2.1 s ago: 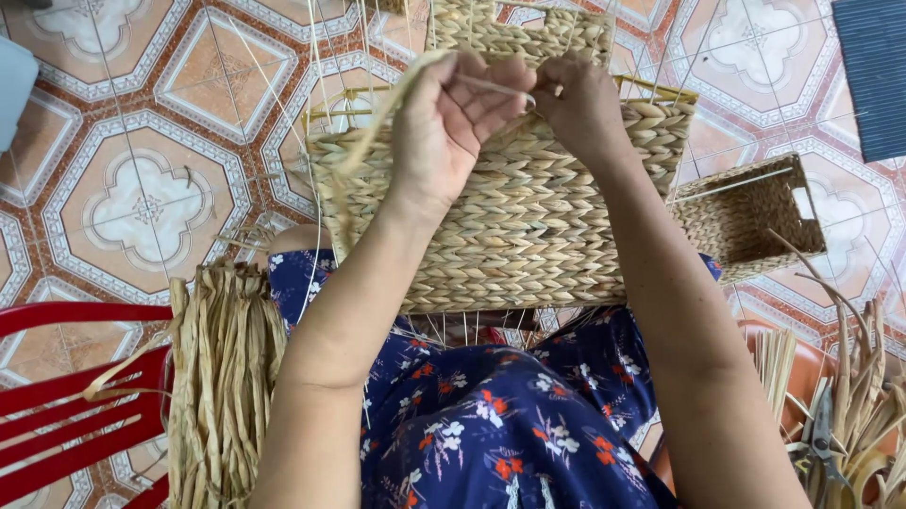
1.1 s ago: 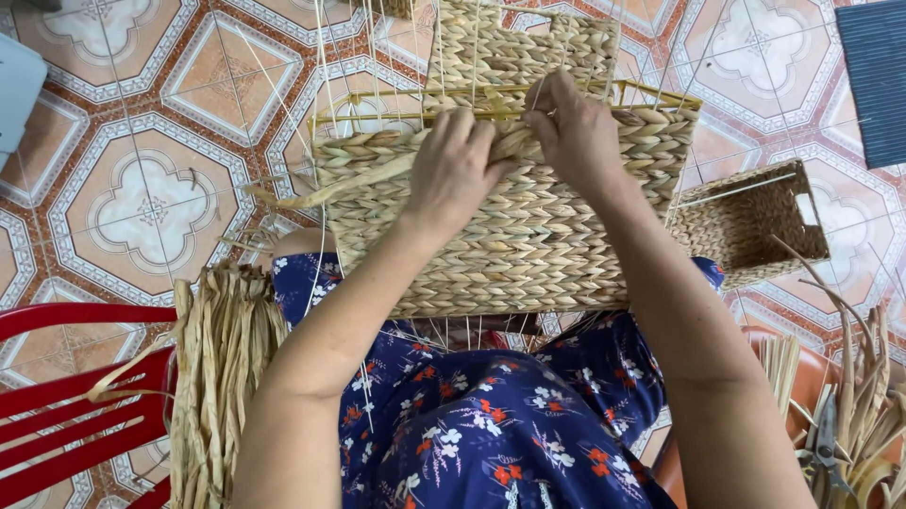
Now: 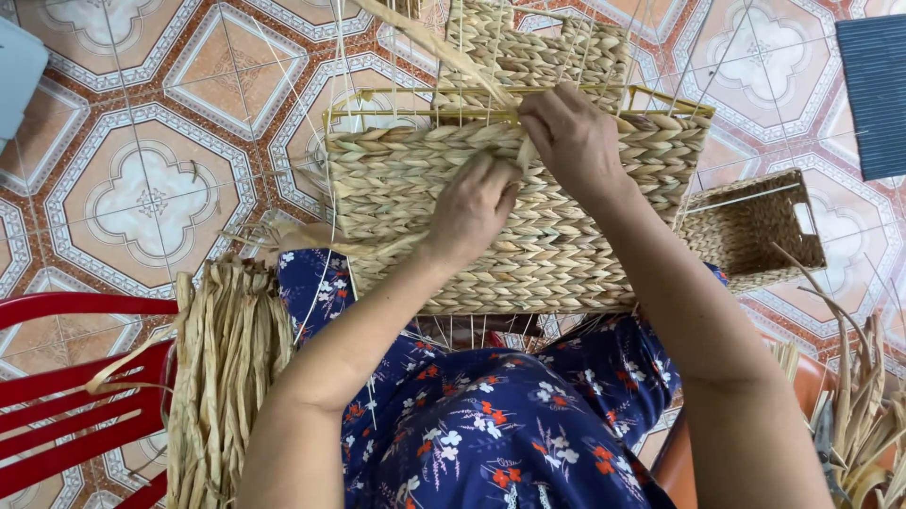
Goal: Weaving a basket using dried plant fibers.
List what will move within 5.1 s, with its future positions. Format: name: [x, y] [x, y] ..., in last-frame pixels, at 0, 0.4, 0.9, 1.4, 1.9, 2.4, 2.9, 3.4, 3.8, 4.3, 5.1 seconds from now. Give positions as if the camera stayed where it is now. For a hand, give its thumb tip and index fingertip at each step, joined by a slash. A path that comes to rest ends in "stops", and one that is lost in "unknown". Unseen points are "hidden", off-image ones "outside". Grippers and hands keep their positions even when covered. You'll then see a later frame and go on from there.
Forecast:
shorter dried fiber strand: [432, 45] [421, 64] [512, 191] [561, 181] [488, 157] [503, 137] [398, 132] [402, 130] [401, 129] [399, 132] [402, 140]
longer dried fiber strand: [382, 247] [477, 204] [456, 210] stops
left hand: [513, 178]/[507, 167] [509, 117]/[503, 108] [523, 141]/[522, 128] [532, 148]/[529, 129] [534, 145]/[530, 127] [530, 146]/[523, 126] [487, 130]/[487, 119] [493, 133]/[496, 120] [484, 141]/[491, 127] [494, 131]/[488, 121] [339, 149]/[338, 151]
right hand: [524, 112]/[529, 110] [549, 135]/[530, 122] [515, 53]/[511, 53] [536, 118]/[536, 123] [545, 120]/[547, 126] [539, 118]/[529, 119] [547, 107]/[527, 104] [551, 95]/[535, 96] [549, 96]/[536, 93] [547, 105]/[523, 102] [525, 99]/[523, 93]

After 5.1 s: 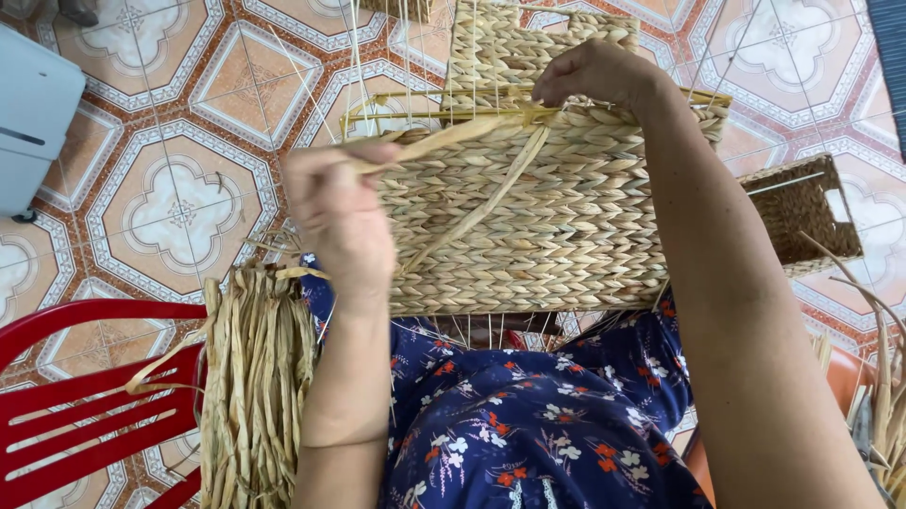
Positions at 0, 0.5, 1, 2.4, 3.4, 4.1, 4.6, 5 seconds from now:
large woven basket with yellow wire frame: [529, 208] [533, 196] [524, 194] [518, 202] [521, 204] [500, 213] [527, 224] [523, 221]
shorter dried fiber strand: [422, 147] [428, 148] [397, 123] [417, 152] [417, 152] [417, 152] [487, 126] [357, 174]
longer dried fiber strand: [474, 216] [474, 216] [474, 216] [474, 216] [474, 216] [492, 157] [462, 140] [473, 9]
left hand: [364, 161]/[363, 164] [496, 148]/[482, 105] [446, 127]/[451, 115] [380, 259]/[347, 226] [387, 254]/[359, 223] [517, 231]/[475, 148] [455, 134]/[450, 128] [492, 122]/[499, 101]
right hand: [543, 101]/[540, 94] [587, 94]/[591, 71] [547, 107]/[602, 22] [676, 233]/[698, 220] [649, 247]/[689, 226] [651, 224]/[695, 187] [528, 128]/[526, 114] [531, 108]/[538, 106]

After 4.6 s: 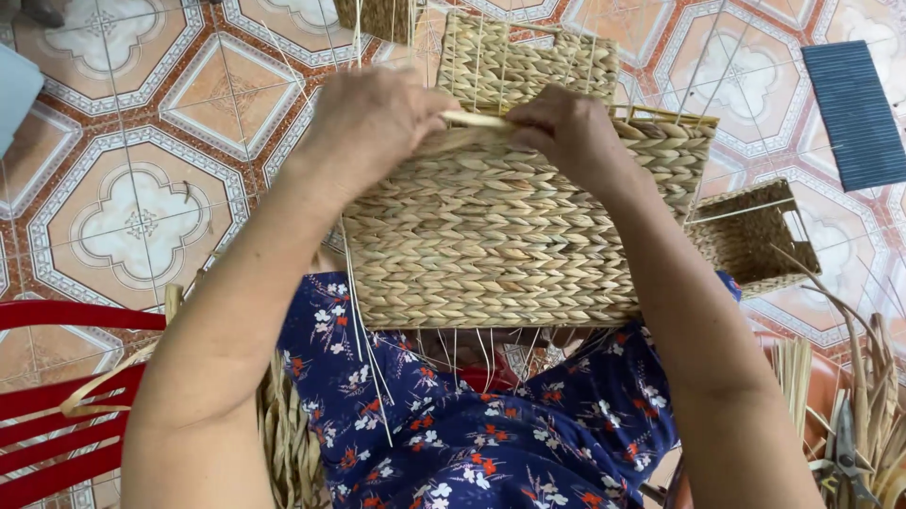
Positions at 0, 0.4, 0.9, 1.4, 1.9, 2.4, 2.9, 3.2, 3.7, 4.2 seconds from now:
shorter dried fiber strand: [474, 120] [339, 165] [280, 178] [355, 154] [427, 130] [463, 50] [497, 159] [418, 78] [325, 145] hidden
longer dried fiber strand: [446, 141] [459, 17] [312, 168] [295, 200] [209, 253] [302, 224] hidden hidden hidden [208, 116]
left hand: [443, 125]/[438, 120] [479, 119]/[485, 100] [474, 89]/[486, 47] [457, 153]/[438, 132] [419, 138]/[413, 116] [466, 109]/[472, 94] [485, 124]/[466, 109] [474, 135]/[461, 133] [435, 163]/[428, 124] [393, 129]/[375, 103]
right hand: [513, 128]/[511, 114] [516, 110]/[523, 108] [502, 121]/[504, 110] [500, 116]/[509, 111] [467, 140]/[467, 131] [487, 111]/[490, 112] [489, 110]/[487, 107] [482, 114]/[485, 109] [477, 111]/[481, 107] [444, 124]/[450, 125]

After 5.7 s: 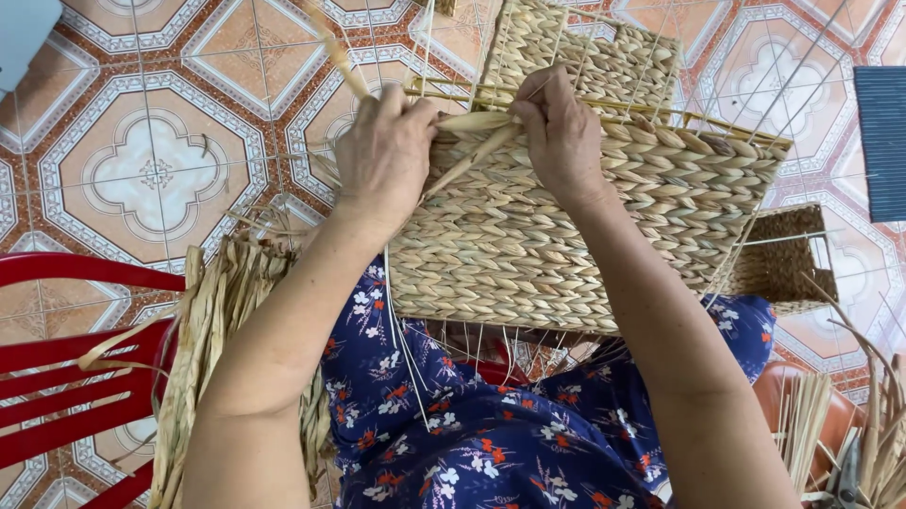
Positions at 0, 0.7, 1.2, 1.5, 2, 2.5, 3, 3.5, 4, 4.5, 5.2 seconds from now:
shorter dried fiber strand: [347, 68] [450, 53] [522, 43] [398, 77] [378, 117] [373, 112] [368, 108] hidden hidden hidden [406, 81]
longer dried fiber strand: [450, 175] [316, 153] [353, 129] [345, 171] [483, 133] [298, 152] [423, 121] [397, 127] [308, 146] [370, 179] [442, 217]
left hand: [447, 138]/[436, 119] [506, 107]/[476, 100] [502, 86]/[500, 84] [483, 113]/[477, 92] [453, 146]/[459, 96] [472, 112]/[446, 99] [480, 95]/[493, 63] [470, 117]/[462, 101] [414, 120]/[408, 109] [451, 98]/[421, 97] [469, 120]/[462, 117]
right hand: [521, 100]/[531, 94] [507, 99]/[509, 96] [529, 91]/[526, 88] [496, 91]/[503, 95] [508, 91]/[513, 80] [486, 102]/[492, 101] [496, 96]/[502, 82] [475, 95]/[474, 91] [482, 89]/[489, 75] [469, 100]/[469, 98] [474, 89]/[471, 84]

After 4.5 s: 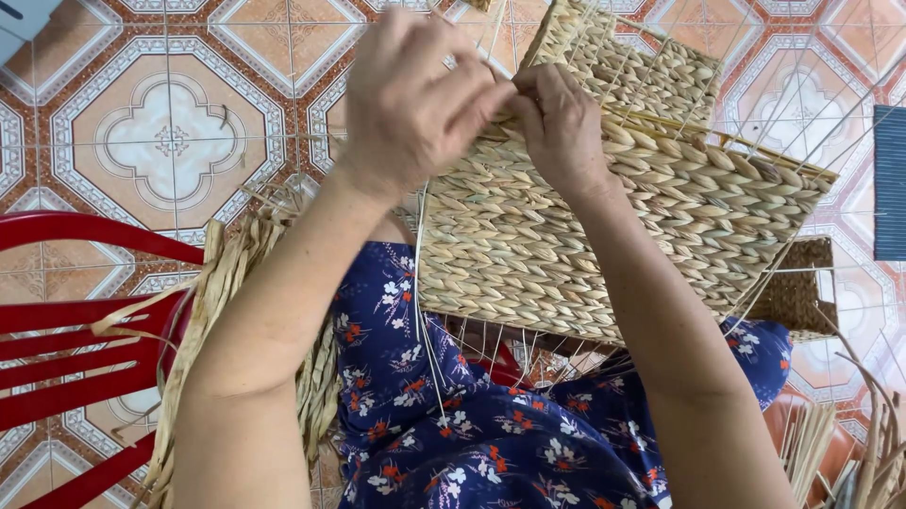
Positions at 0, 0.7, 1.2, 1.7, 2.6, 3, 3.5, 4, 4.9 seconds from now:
shorter dried fiber strand: hidden [450, 68] [462, 95] [478, 105] [483, 106] [485, 107] [454, 101] [457, 92] [459, 45]
longer dried fiber strand: [404, 165] [471, 210] [451, 182] [432, 127] [393, 15] [517, 13] [327, 110] [375, 107] [459, 103]
left hand: [507, 90]/[475, 85] [518, 115]/[511, 111] [436, 98]/[431, 77] [444, 101]/[449, 99] [435, 50]/[462, 52] [483, 62]/[481, 80] [446, 92]/[426, 84] [447, 98]/[442, 92] [444, 88]/[422, 81]
right hand: [515, 94]/[516, 91] [518, 84]/[516, 77] [505, 86]/[510, 83] [489, 109]/[490, 90] [498, 89]/[505, 83] [511, 79]/[510, 74] [492, 81]/[499, 74] [474, 86]/[469, 80] [478, 81]/[486, 64]

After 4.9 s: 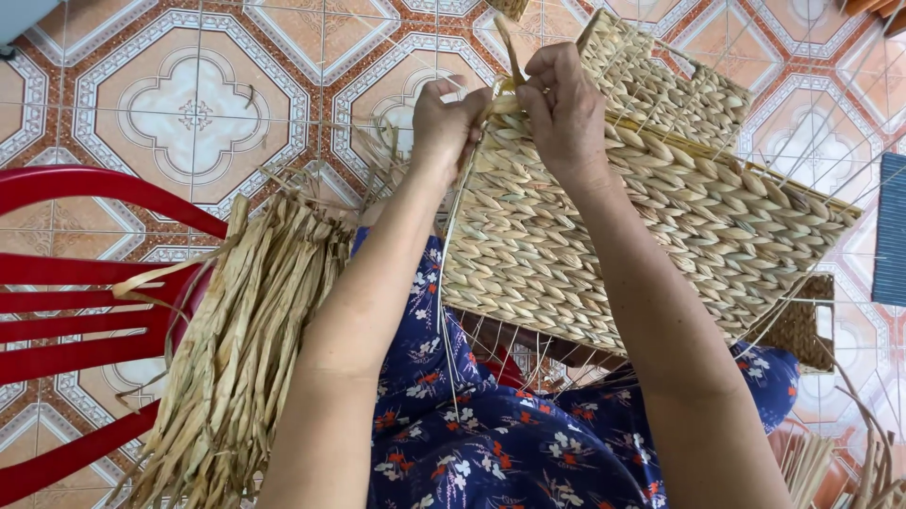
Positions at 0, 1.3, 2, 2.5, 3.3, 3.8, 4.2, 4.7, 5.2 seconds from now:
left hand: [484, 90]/[462, 82] [494, 90]/[509, 95] [472, 66]/[479, 68] [498, 94]/[500, 76] [504, 108]/[501, 92] [499, 91]/[501, 81] [505, 101]/[506, 86] [512, 107]/[507, 92] [517, 114]/[510, 99]
right hand: [522, 87]/[534, 71] [611, 125]/[599, 119] [599, 125]/[587, 111] [519, 89]/[520, 86] [524, 86]/[521, 84] [521, 91]/[530, 87] [520, 92]/[533, 95] [538, 50]/[536, 50] [538, 94]/[531, 100]

